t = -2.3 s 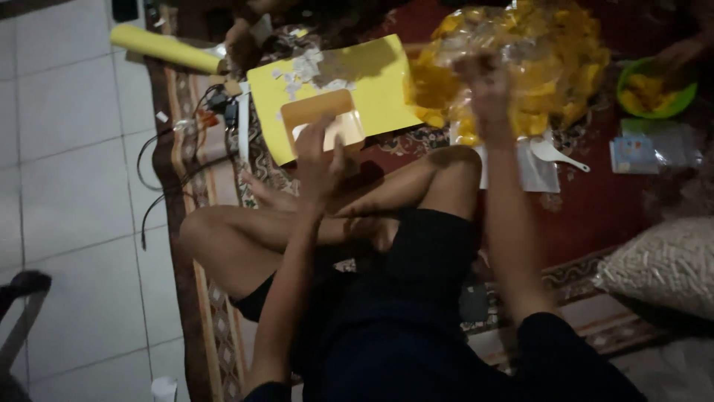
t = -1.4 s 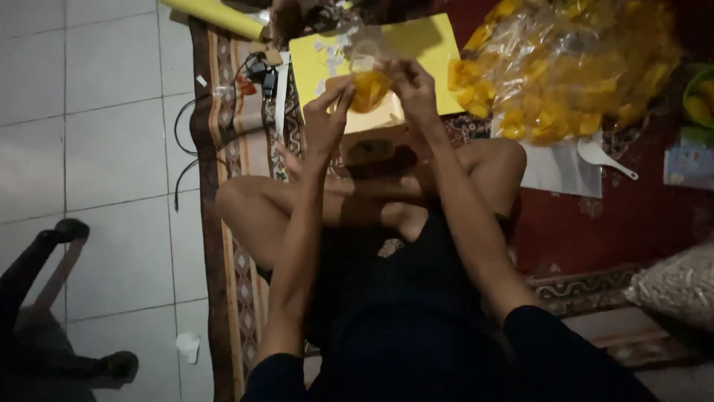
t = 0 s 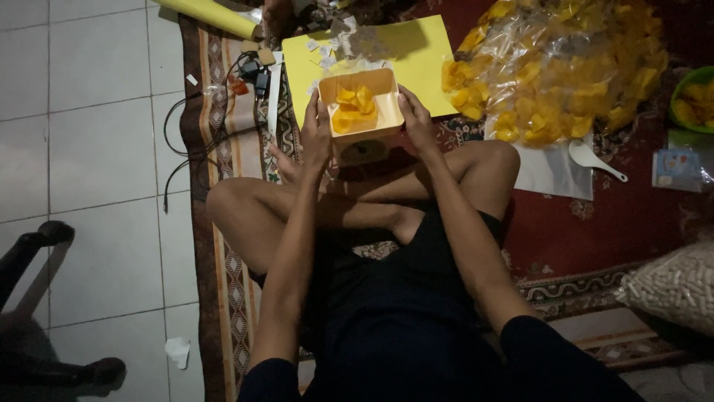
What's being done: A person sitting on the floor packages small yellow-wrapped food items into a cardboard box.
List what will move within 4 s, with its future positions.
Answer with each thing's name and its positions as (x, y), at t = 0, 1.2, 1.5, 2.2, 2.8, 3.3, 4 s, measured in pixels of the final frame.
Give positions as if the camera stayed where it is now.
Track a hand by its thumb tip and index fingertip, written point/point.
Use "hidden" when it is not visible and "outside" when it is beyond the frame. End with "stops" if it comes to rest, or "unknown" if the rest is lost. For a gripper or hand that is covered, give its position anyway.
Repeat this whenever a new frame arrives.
small clear bag of yellow chips: (355, 107) (355, 107) (355, 107) (352, 105) (384, 64) (446, 99) (439, 58)
left hand: (321, 99)/(314, 86) (320, 102)/(314, 86) (318, 102)/(312, 86) (328, 76)/(327, 75) (320, 53)/(287, 22) (274, 145)/(273, 131) (290, 159)/(294, 146)
right hand: (400, 94)/(396, 82) (398, 94)/(394, 82) (396, 93)/(393, 81) (360, 76)/(360, 64) (409, 29)/(409, 22) (456, 83)/(455, 76) (428, 70)/(441, 61)

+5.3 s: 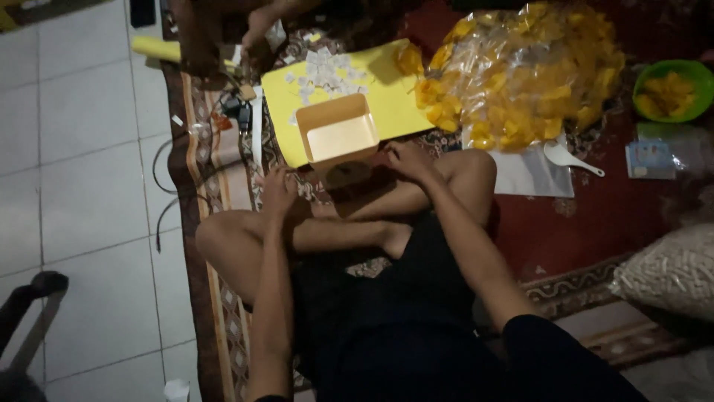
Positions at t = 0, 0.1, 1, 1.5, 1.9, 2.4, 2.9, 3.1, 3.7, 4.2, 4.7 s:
small clear bag of yellow chips: (408, 60) (408, 60) (409, 49) (403, 26) outside outside hidden hidden hidden hidden hidden
left hand: (294, 172)/(295, 166) (294, 174)/(298, 169) (302, 176)/(302, 167) (302, 167)/(306, 162) (316, 170)/(315, 166) (323, 176)/(318, 172) (321, 190)/(317, 180) (325, 191)/(317, 182) (327, 178)/(322, 177) (319, 176)/(318, 173) (316, 175)/(317, 172)
right hand: (388, 152)/(383, 151) (387, 152)/(384, 153) (396, 88)/(412, 71) (396, 73)/(401, 57) (393, 128)/(385, 123) (388, 148)/(391, 151) (385, 167)/(394, 167) (389, 164)/(393, 164) (389, 160)/(391, 158) (397, 153)/(402, 158) (404, 145)/(405, 150)

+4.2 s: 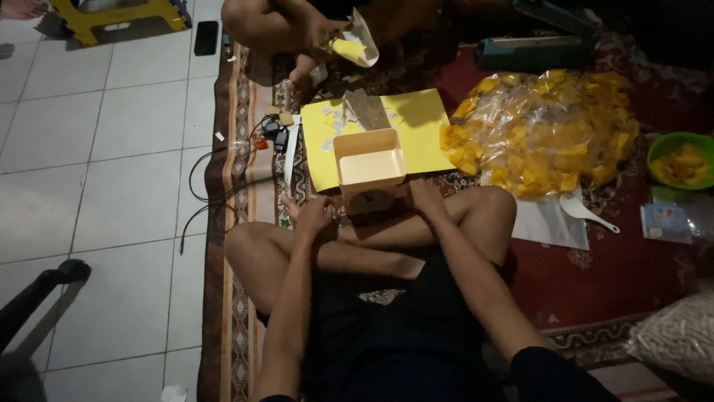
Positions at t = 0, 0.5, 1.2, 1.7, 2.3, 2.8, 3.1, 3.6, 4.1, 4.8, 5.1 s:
left hand: (333, 204)/(333, 201) (331, 204)/(332, 201) (334, 205)/(330, 205) (333, 184)/(332, 178) (336, 180)/(331, 189) (335, 186)/(331, 174) (339, 192)/(332, 188) (341, 195)/(334, 194) (282, 160)/(281, 158) (297, 181)/(295, 223) (332, 198)/(325, 195)
right hand: (410, 192)/(414, 197) (417, 185)/(417, 190) (409, 183)/(417, 192) (407, 176)/(413, 186) (397, 164)/(396, 167) (396, 185)/(401, 186) (395, 193)/(401, 193) (397, 189)/(404, 192) (420, 146)/(422, 139) (408, 183)/(413, 186) (412, 183)/(411, 171)

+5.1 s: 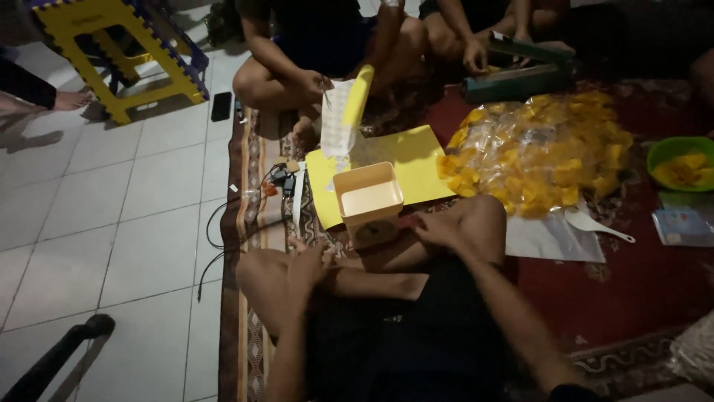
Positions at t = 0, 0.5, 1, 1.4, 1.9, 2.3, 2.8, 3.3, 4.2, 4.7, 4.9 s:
small clear bag of yellow chips: hidden hidden hidden (543, 253) (543, 253) (542, 265) (555, 212) (368, 171) (369, 188) stops
left hand: (334, 252)/(327, 249) (293, 198)/(288, 191) (298, 197)/(299, 194) (320, 244)/(317, 240) (318, 245)/(311, 242) (321, 245)/(315, 245) (315, 225)/(315, 219) (378, 175)/(361, 156) (329, 229)/(325, 214) (329, 225)/(327, 213) (312, 199)/(314, 192)
right hand: (413, 229)/(412, 217) (420, 166)/(418, 159) (405, 172)/(411, 169) (404, 227)/(409, 226) (466, 209)/(461, 209) (547, 246)/(560, 249) (566, 202)/(577, 198) (371, 172)/(380, 161) (405, 233)/(406, 213) (407, 231)/(406, 213) (415, 186)/(420, 171)

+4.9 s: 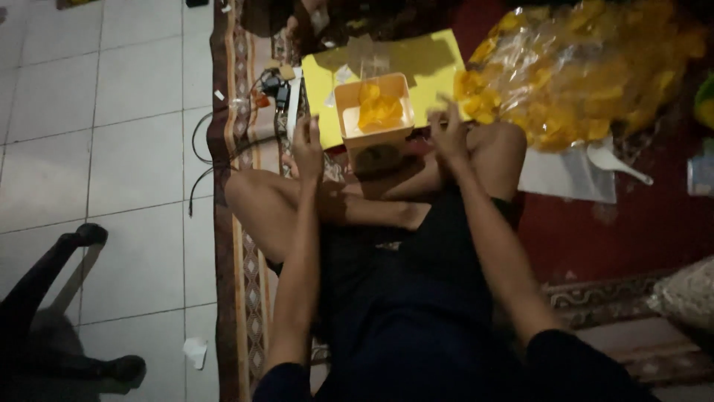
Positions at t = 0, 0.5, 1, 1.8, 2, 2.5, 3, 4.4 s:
small clear bag of yellow chips: (378, 108) (374, 106) (371, 101) (453, 53) (453, 87) (448, 93) (445, 59) outside
left hand: (312, 119)/(314, 110) (362, 79)/(351, 75) (359, 86)/(354, 84) (301, 95)/(295, 81) (311, 123)/(310, 112) (333, 148)/(336, 137) (336, 140)/(339, 133) (367, 155)/(364, 148)
right hand: (432, 110)/(440, 92) (378, 94)/(389, 67) (376, 92)/(391, 86) (458, 56)/(475, 34) (453, 89)/(460, 72) (447, 92)/(458, 84) (446, 70)/(475, 62) (412, 144)/(420, 140)

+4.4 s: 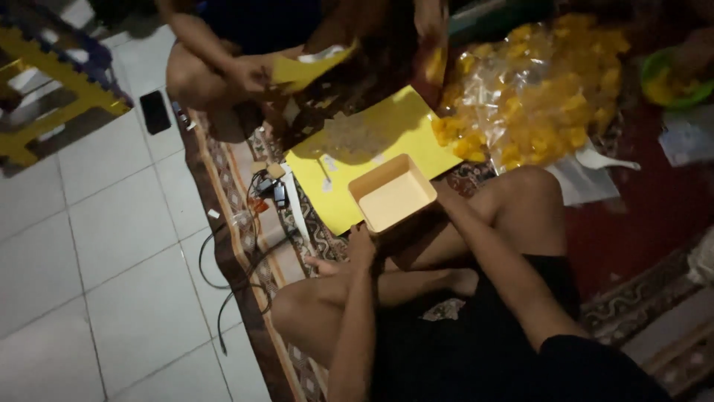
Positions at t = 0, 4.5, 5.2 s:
left hand: (374, 235)/(367, 228) (619, 283)/(675, 211) (360, 232)/(346, 216)
right hand: (414, 213)/(419, 205) (417, 199)/(423, 197) (415, 203)/(425, 208)

